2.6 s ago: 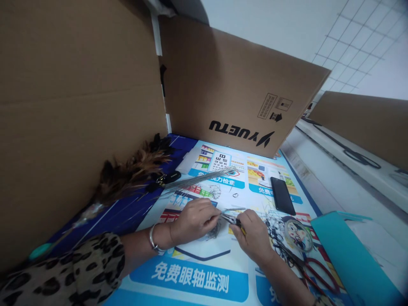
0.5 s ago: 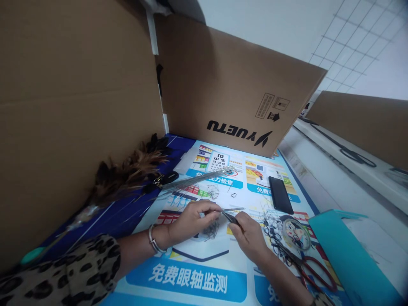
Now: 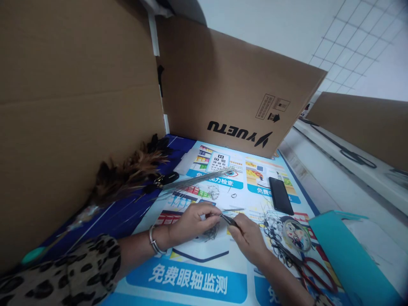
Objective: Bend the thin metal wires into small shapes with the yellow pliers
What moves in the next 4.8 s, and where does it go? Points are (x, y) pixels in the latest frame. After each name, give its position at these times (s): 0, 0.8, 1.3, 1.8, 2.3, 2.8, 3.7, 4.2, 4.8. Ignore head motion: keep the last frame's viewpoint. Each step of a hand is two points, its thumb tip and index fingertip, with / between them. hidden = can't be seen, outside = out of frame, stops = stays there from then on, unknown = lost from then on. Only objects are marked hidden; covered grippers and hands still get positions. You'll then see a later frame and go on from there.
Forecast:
left hand: (217, 217)/(222, 218) (216, 218)/(218, 221) (215, 217)/(218, 220) (214, 217)/(216, 221) (214, 217)/(216, 221) (215, 218)/(215, 222) (218, 206)/(215, 211) (219, 210)/(217, 214) (218, 210)/(218, 215)

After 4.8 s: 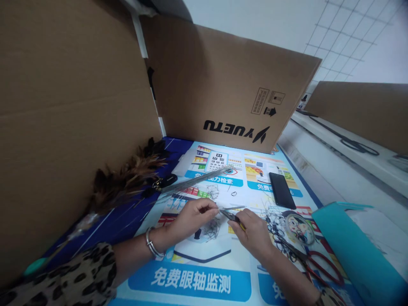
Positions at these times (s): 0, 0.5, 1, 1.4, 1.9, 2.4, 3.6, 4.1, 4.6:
right hand: (232, 223)/(237, 222) (233, 219)/(237, 215) (225, 227)/(234, 218) (227, 225)/(234, 218) (225, 227)/(233, 219) (227, 226)/(235, 218) (235, 220)/(236, 218) (233, 224)/(236, 223) (233, 223)/(236, 225)

